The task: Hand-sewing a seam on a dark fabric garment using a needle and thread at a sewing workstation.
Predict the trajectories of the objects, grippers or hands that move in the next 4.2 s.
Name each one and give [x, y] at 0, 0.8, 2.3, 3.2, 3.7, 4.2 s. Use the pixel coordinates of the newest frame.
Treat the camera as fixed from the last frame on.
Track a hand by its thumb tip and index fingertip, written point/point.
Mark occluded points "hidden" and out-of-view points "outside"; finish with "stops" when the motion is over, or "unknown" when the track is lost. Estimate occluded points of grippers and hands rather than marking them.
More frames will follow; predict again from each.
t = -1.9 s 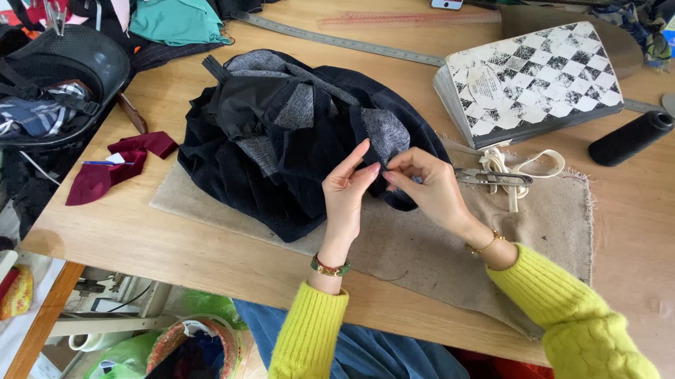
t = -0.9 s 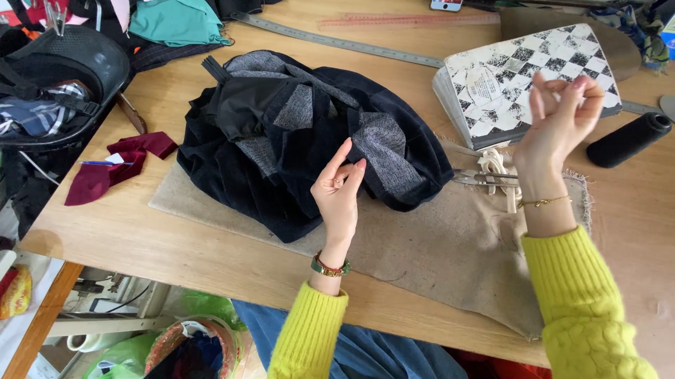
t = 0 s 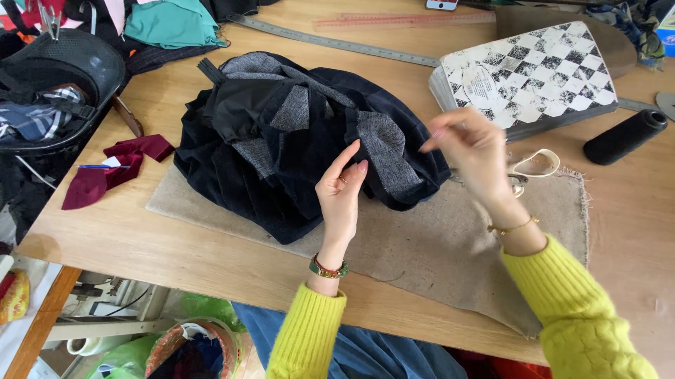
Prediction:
sewing needle with dark thread: [432, 128] [378, 168] [383, 168] [527, 91] [593, 72] [377, 171]
left hand: [367, 162]/[358, 142] [371, 167]/[356, 141] [378, 172]/[366, 148] [361, 164]/[347, 145] [362, 165]/[349, 144] [370, 172]/[356, 148]
right hand: [435, 132]/[431, 127] [389, 172]/[382, 164] [387, 173]/[387, 159] [526, 89]/[533, 92] [602, 72]/[601, 75] [386, 182]/[381, 173]

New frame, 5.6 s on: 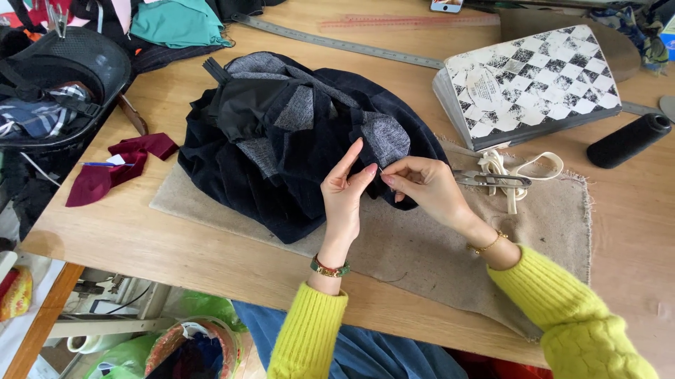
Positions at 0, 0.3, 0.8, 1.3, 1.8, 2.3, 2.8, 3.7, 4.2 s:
sewing needle with dark thread: [380, 171] [380, 171] [383, 171] [396, 152] [522, 93] [583, 74] [537, 83] [405, 154] [383, 166]
left hand: [374, 168]/[357, 140] [375, 168]/[358, 141] [380, 171]/[367, 144] [374, 169]/[363, 144] [369, 166]/[356, 144] [370, 167]/[355, 144] [367, 166]/[368, 167] [370, 171]/[357, 143] [371, 167]/[366, 147]
right hand: [385, 181]/[380, 173] [386, 178]/[382, 174] [385, 180]/[387, 159] [408, 153]/[405, 154] [528, 88]/[532, 92] [592, 75]/[595, 79] [542, 78]/[542, 79] [411, 163]/[408, 153] [394, 170]/[386, 160]

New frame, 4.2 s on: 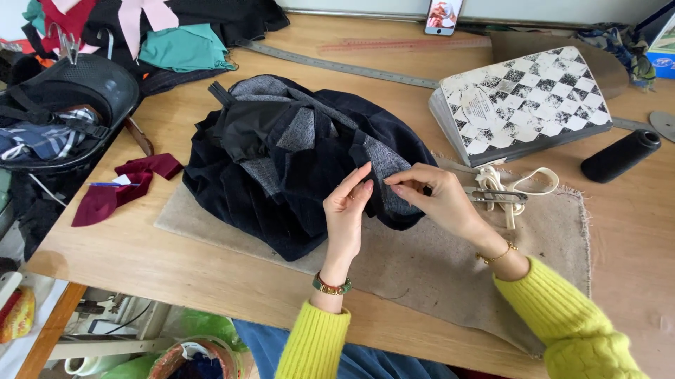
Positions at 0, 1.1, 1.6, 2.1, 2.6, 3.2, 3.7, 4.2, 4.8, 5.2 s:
sewing needle with dark thread: [384, 183] [384, 186] [384, 187] [383, 187] [383, 186] [384, 185] [380, 185] [449, 134] [561, 98] [524, 102]
right hand: [394, 187]/[387, 177] [393, 190]/[384, 181] [391, 189]/[383, 181] [390, 190]/[384, 182] [388, 189]/[382, 183] [390, 188]/[386, 182] [385, 192]/[380, 178] [459, 129]/[453, 132] [573, 97]/[571, 102] [523, 105]/[529, 103]

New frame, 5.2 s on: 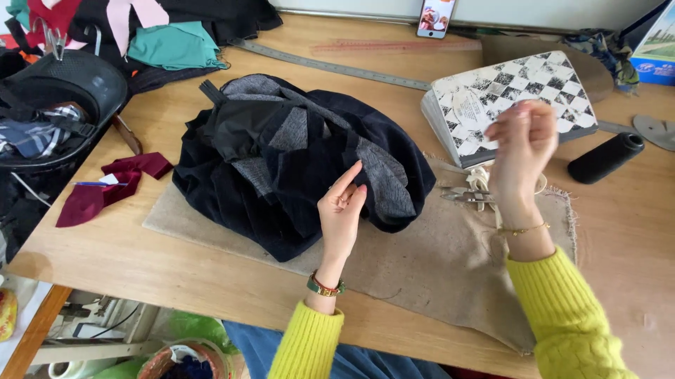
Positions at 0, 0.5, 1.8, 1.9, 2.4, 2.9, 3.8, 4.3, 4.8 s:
sewing needle with dark thread: [515, 106] [380, 186] [372, 190] [371, 190] [372, 191] [372, 190] [371, 191] [374, 188] [413, 160]
left hand: [364, 189]/[360, 164] [368, 190]/[353, 162] [367, 189]/[352, 162] [367, 189]/[351, 163] [368, 189]/[351, 163] [369, 186]/[349, 156] [370, 186]/[351, 157] [370, 190]/[358, 165] [357, 190]/[346, 168]
right hand: [513, 109]/[519, 108] [384, 196]/[379, 188] [380, 200]/[373, 193] [379, 201]/[372, 193] [380, 200]/[372, 195] [378, 199]/[372, 194] [377, 199]/[372, 193] [376, 194]/[374, 180] [421, 157]/[416, 158]

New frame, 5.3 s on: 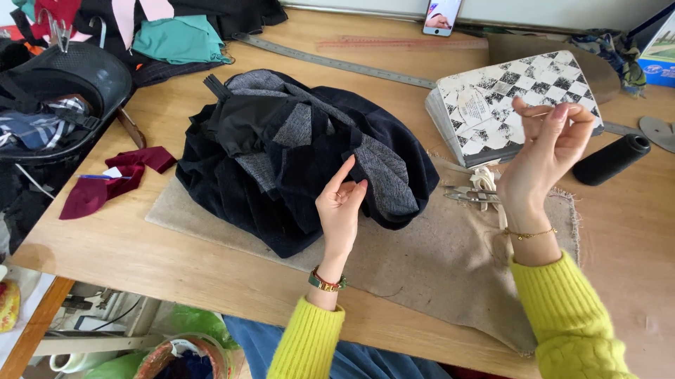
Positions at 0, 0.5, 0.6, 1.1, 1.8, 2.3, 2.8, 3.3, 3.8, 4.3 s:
dark garment with grey lining: [303, 160] [304, 160] [304, 160] [299, 162] [293, 167] [298, 165] [289, 166] stops
sewing needle with dark thread: [548, 109] [560, 107] [528, 112] [386, 214] [365, 251] [363, 285] [373, 266] [422, 227] [417, 231] [429, 215]
left hand: [365, 183]/[353, 159] [363, 182]/[349, 177] [364, 183]/[367, 187] [345, 181]/[332, 149] [317, 129]/[302, 97] [361, 143]/[390, 97] [359, 168]/[343, 137] [397, 253]/[379, 223] [401, 296]/[385, 264] [339, 278]/[333, 260]
right hand: [565, 110]/[559, 115] [570, 106]/[569, 109] [537, 108]/[532, 112] [392, 220]/[388, 215] [368, 261]/[372, 260] [364, 291]/[371, 290] [376, 269]/[377, 269] [431, 235]/[429, 237] [423, 237]/[426, 239] [438, 223]/[438, 225]

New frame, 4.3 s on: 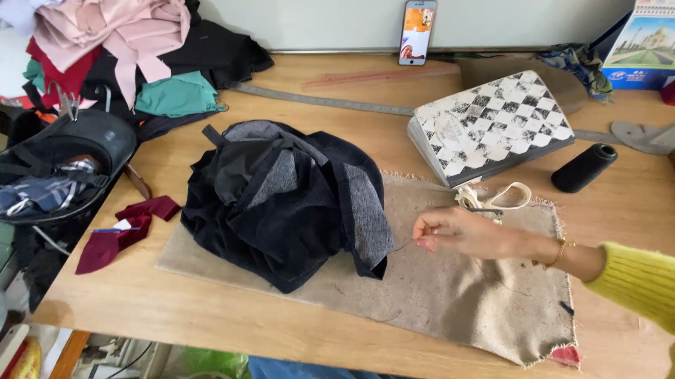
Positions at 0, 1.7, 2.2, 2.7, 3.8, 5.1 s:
sewing needle with dark thread: [412, 240] [405, 219] [411, 224] [403, 225] [432, 205] [380, 242]
right hand: [421, 247]/[422, 249] [412, 222]/[411, 225] [419, 228]/[418, 232] [410, 227]/[408, 231] [440, 207]/[436, 201] [385, 245]/[379, 242]

